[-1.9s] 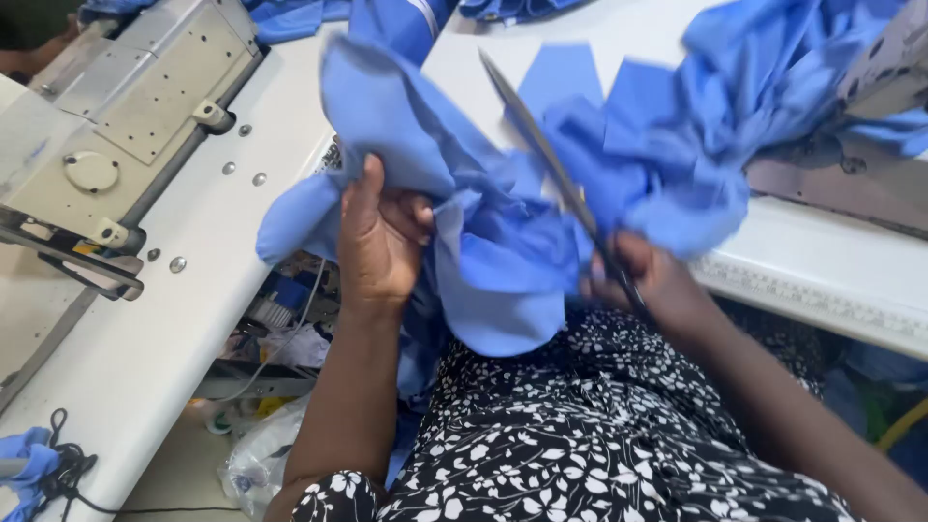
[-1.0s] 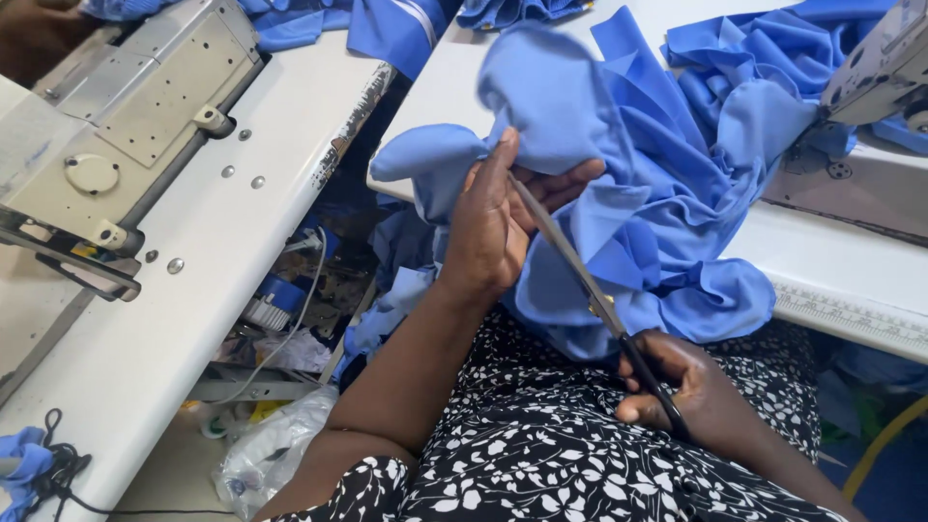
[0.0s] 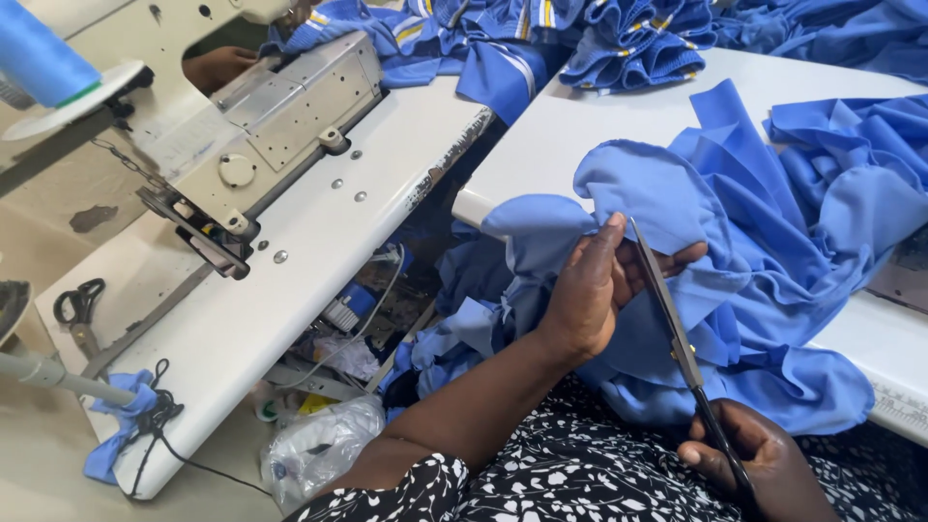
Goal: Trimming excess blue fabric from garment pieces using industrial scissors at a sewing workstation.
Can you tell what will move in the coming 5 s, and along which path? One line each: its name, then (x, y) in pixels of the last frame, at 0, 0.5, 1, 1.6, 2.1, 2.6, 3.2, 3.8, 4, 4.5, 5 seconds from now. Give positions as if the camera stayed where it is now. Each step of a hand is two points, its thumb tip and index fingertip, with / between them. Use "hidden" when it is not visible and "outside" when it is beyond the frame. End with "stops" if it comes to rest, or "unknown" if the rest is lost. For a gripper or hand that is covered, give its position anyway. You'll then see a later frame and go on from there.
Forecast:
large black-handled scissors: (682, 352) (683, 350) (676, 355) (676, 353) (705, 357) (669, 358) (671, 354) (671, 352) (673, 349) (677, 373) (759, 356)
blue fabric garment piece: (682, 276) (687, 273) (676, 268) (670, 267) (656, 310) (617, 263) (621, 263) (622, 258) (620, 259) (621, 272) (659, 260)
left hand: (617, 218)/(621, 243) (625, 222)/(671, 236) (607, 218)/(676, 218) (600, 212)/(647, 208) (652, 249)/(661, 281) (583, 233)/(582, 220) (606, 231)/(640, 230) (610, 237)/(642, 234) (611, 235)/(646, 240) (603, 272)/(624, 272) (599, 188)/(628, 194)
right hand: (683, 449)/(695, 439) (676, 449)/(695, 440) (668, 451)/(691, 444) (666, 446)/(691, 450) (685, 459)/(696, 437) (665, 456)/(680, 439) (664, 446)/(686, 440) (661, 437)/(683, 440) (663, 438)/(682, 441) (680, 468)/(696, 446) (731, 462)/(749, 433)

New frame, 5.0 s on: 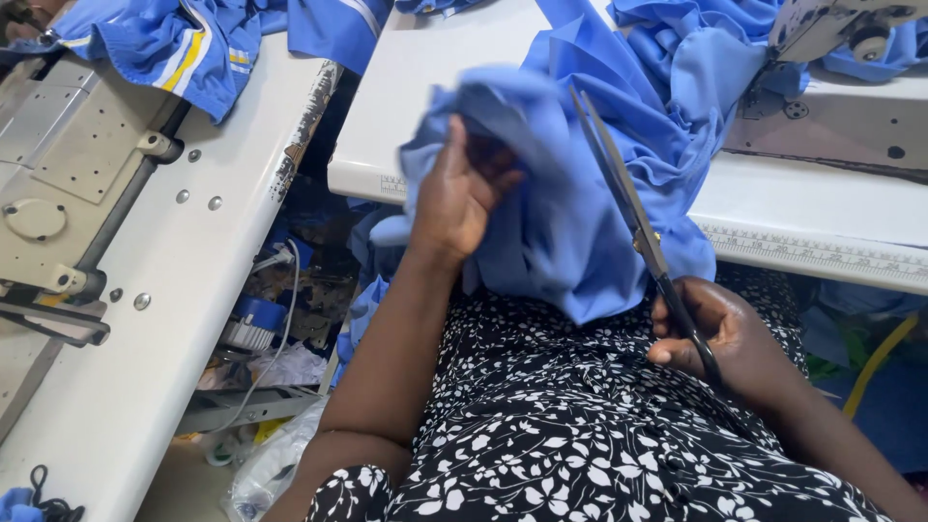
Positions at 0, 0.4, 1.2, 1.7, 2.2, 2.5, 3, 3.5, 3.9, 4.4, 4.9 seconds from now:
large black-handled scissors: (648, 246) (591, 282) (588, 270) (606, 268) (584, 275) (588, 274) (590, 273) (602, 96) (502, 162) outside (733, 183)
blue fabric garment piece: (536, 181) (529, 169) (528, 179) (517, 216) (507, 171) (508, 165) (502, 166) (373, 207) (203, 310) hidden hidden
blue fabric garment piece: hidden hidden hidden hidden hidden hidden (645, 116) (629, 95) (550, 161) (544, 255) (669, 279)
left hand: (454, 122)/(488, 119) (458, 144)/(511, 142) (465, 164)/(500, 173) (572, 225)/(568, 250) (472, 159)/(522, 155) (475, 160)/(525, 151) (449, 166)/(495, 154) (277, 225)/(272, 200) outside (263, 239)/(248, 235) (424, 188)/(437, 206)
right hand: (645, 353)/(657, 320) (609, 383)/(620, 352) (598, 350)/(616, 345) (610, 369)/(619, 343) (599, 363)/(611, 352) (599, 359)/(614, 351) (594, 358)/(615, 352) (602, 166)/(618, 124) (529, 246)/(537, 227) (853, 125)/(865, 92) (927, 218)/outside

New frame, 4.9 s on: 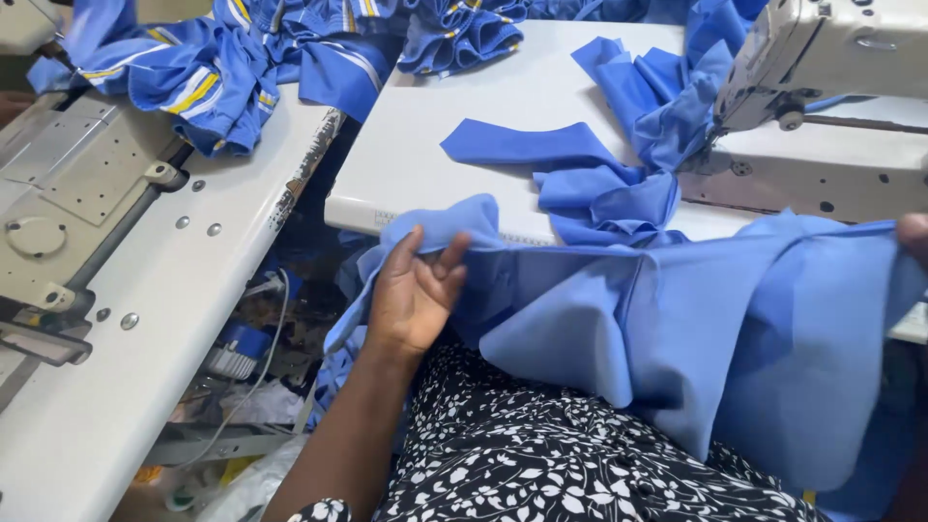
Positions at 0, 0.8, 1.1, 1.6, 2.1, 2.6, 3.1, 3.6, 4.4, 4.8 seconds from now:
large black-handled scissors: (688, 226) (554, 315) (549, 315) (578, 299) (564, 320) (556, 304) (574, 296) (566, 322) (561, 307) (570, 307)
blue fabric garment piece: (638, 312) (554, 272) (549, 275) (581, 302) (555, 280) (566, 280) (573, 282) (562, 267) (563, 270) (579, 311)
left hand: (417, 221)/(428, 239) (408, 203)/(487, 182) (403, 203)/(481, 188) (502, 222)/(483, 263) (434, 199)/(451, 223) (452, 211)/(491, 201) (474, 209)/(496, 217) (453, 184)/(479, 203) (451, 191)/(479, 208) (562, 267)/(556, 296)
right hand: (856, 263)/(877, 248) (578, 406)/(590, 385) (566, 394)/(595, 390) (593, 399)/(602, 375) (584, 405)/(597, 390) (571, 388)/(591, 381) (573, 388)/(584, 371) (583, 402)/(596, 387) (570, 387)/(587, 381) (581, 404)/(592, 382)

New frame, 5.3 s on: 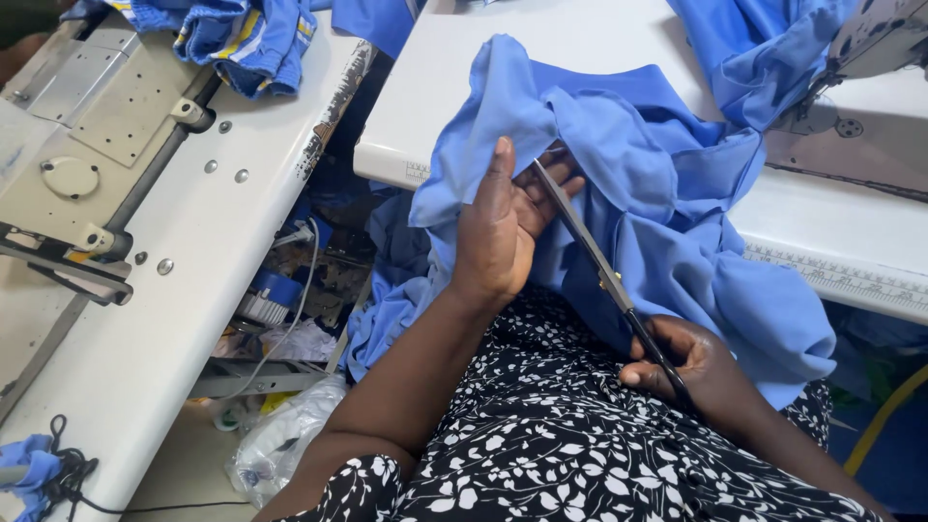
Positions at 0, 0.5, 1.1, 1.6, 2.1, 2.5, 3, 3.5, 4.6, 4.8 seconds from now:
large black-handled scissors: (612, 283) (620, 275) (630, 273) (602, 288) (598, 276) (613, 274) (610, 282) (613, 286) (700, 262) (664, 226)
blue fabric garment piece: (609, 210) (624, 211) (623, 249) (567, 188) (563, 196) (560, 217) (581, 191) (591, 188) (567, 236) (562, 235)
left hand: (502, 141)/(547, 138) (516, 155)/(574, 149) (554, 178)/(559, 194) (497, 133)/(526, 142) (483, 149)/(572, 152) (522, 157)/(536, 166) (494, 130)/(520, 142) (516, 133)/(564, 135) (505, 164)/(509, 183) (501, 156)/(513, 183)
right hand: (619, 377)/(629, 355) (615, 361)/(632, 351) (623, 369)/(636, 350) (613, 383)/(627, 359) (601, 365)/(620, 350) (608, 374)/(625, 354) (613, 379)/(627, 355) (618, 376)/(635, 361) (644, 338)/(674, 284) (655, 293)/(672, 268)

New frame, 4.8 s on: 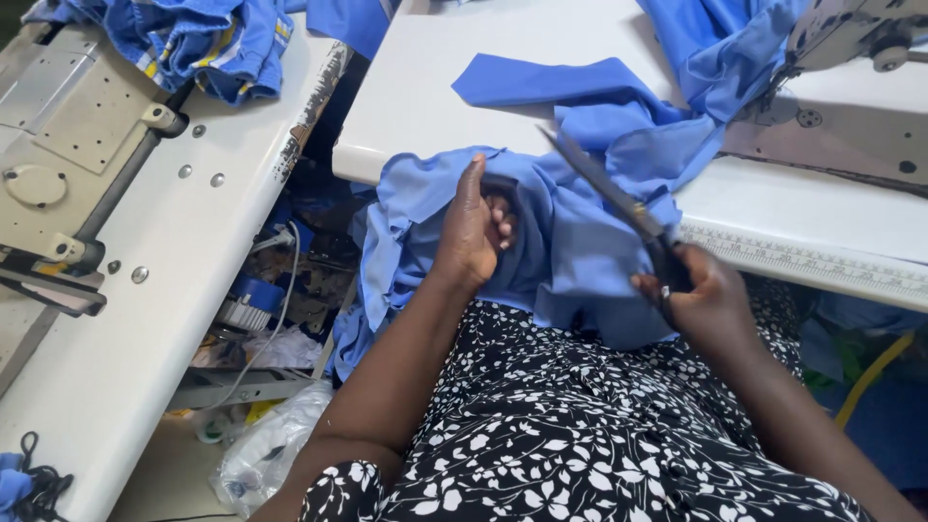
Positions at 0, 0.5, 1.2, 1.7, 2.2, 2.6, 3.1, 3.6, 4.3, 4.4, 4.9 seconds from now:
large black-handled scissors: (642, 220) (900, 221) (608, 286) (602, 276) (615, 271) (604, 280) (607, 277) (606, 275) (709, 195) (674, 138) (496, 231)
blue fabric garment piece: (544, 232) (582, 202) (562, 196) (565, 198) (553, 230) (569, 199) (569, 183) (567, 183) (515, 183) (500, 183) (219, 309)
blue fabric garment piece: hidden hidden hidden hidden hidden hidden hidden hidden (728, 47) (728, 47) (619, 164)
left hand: (480, 155)/(493, 182) (501, 139)/(504, 159) (484, 148)/(526, 139) (491, 158)/(546, 144) (554, 189)/(538, 218) (507, 134)/(540, 146) (502, 151)/(552, 146) (491, 154)/(535, 150) (460, 134)/(469, 206) (442, 155)/(473, 215) outside
right hand: (636, 287)/(652, 262) (794, 258)/(829, 240) (617, 372)/(631, 361) (603, 360)/(627, 355) (614, 364)/(626, 346) (612, 366)/(628, 357) (608, 360)/(630, 355) (603, 359)/(629, 359) (669, 260)/(687, 221) (649, 202)/(674, 161) (539, 302)/(535, 283)

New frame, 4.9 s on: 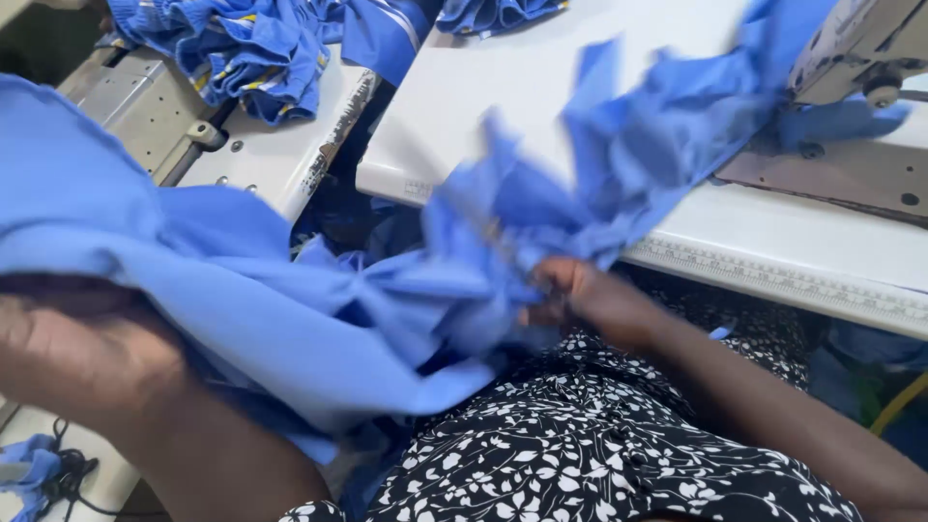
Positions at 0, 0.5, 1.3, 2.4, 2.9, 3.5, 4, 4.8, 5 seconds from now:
large black-handled scissors: (500, 244) (889, 141) (628, 262) (561, 288) (587, 280) (587, 281) (580, 282) (601, 283) (589, 286)
blue fabric garment piece: (609, 181) (586, 259) (551, 237) (546, 240) (572, 256) (556, 243) (564, 245) (565, 239) (558, 240)
left hand: outside/(27, 184) (341, 199)/(355, 206) (459, 161)/(467, 178) (447, 187)/(491, 183) (508, 175)/(521, 208) (478, 181)/(523, 162) (483, 188)/(525, 166) (477, 168)/(517, 199) (478, 161)/(505, 160)
right hand: (539, 311)/(535, 293) (821, 226)/(810, 208) (639, 363)/(627, 345) (568, 366)/(605, 365) (592, 371)/(605, 354) (595, 365)/(607, 355) (581, 358)/(601, 358) (600, 376)/(613, 357) (595, 377)/(608, 358)

